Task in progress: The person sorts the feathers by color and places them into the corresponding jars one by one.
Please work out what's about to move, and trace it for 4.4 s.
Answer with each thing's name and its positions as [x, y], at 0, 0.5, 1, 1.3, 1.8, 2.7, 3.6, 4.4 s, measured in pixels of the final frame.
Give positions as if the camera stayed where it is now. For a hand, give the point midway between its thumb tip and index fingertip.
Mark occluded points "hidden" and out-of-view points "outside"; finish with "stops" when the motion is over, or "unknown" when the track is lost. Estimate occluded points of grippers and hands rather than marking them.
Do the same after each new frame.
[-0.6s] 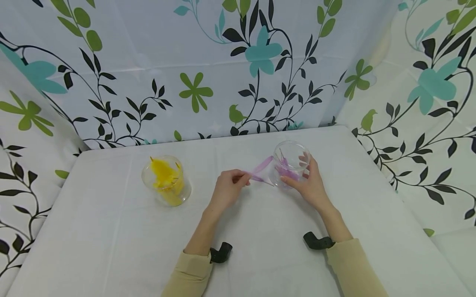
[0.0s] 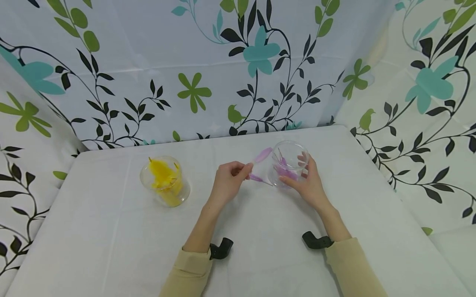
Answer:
purple feather: [261, 157] [277, 149] [286, 167] [283, 166] hidden hidden hidden hidden
purple feather: [255, 178] [255, 178] hidden hidden hidden [243, 177] [253, 164] [279, 155]
left hand: [248, 169] [264, 161] [279, 162] [274, 163] [262, 174] [263, 187] [262, 161] [265, 144]

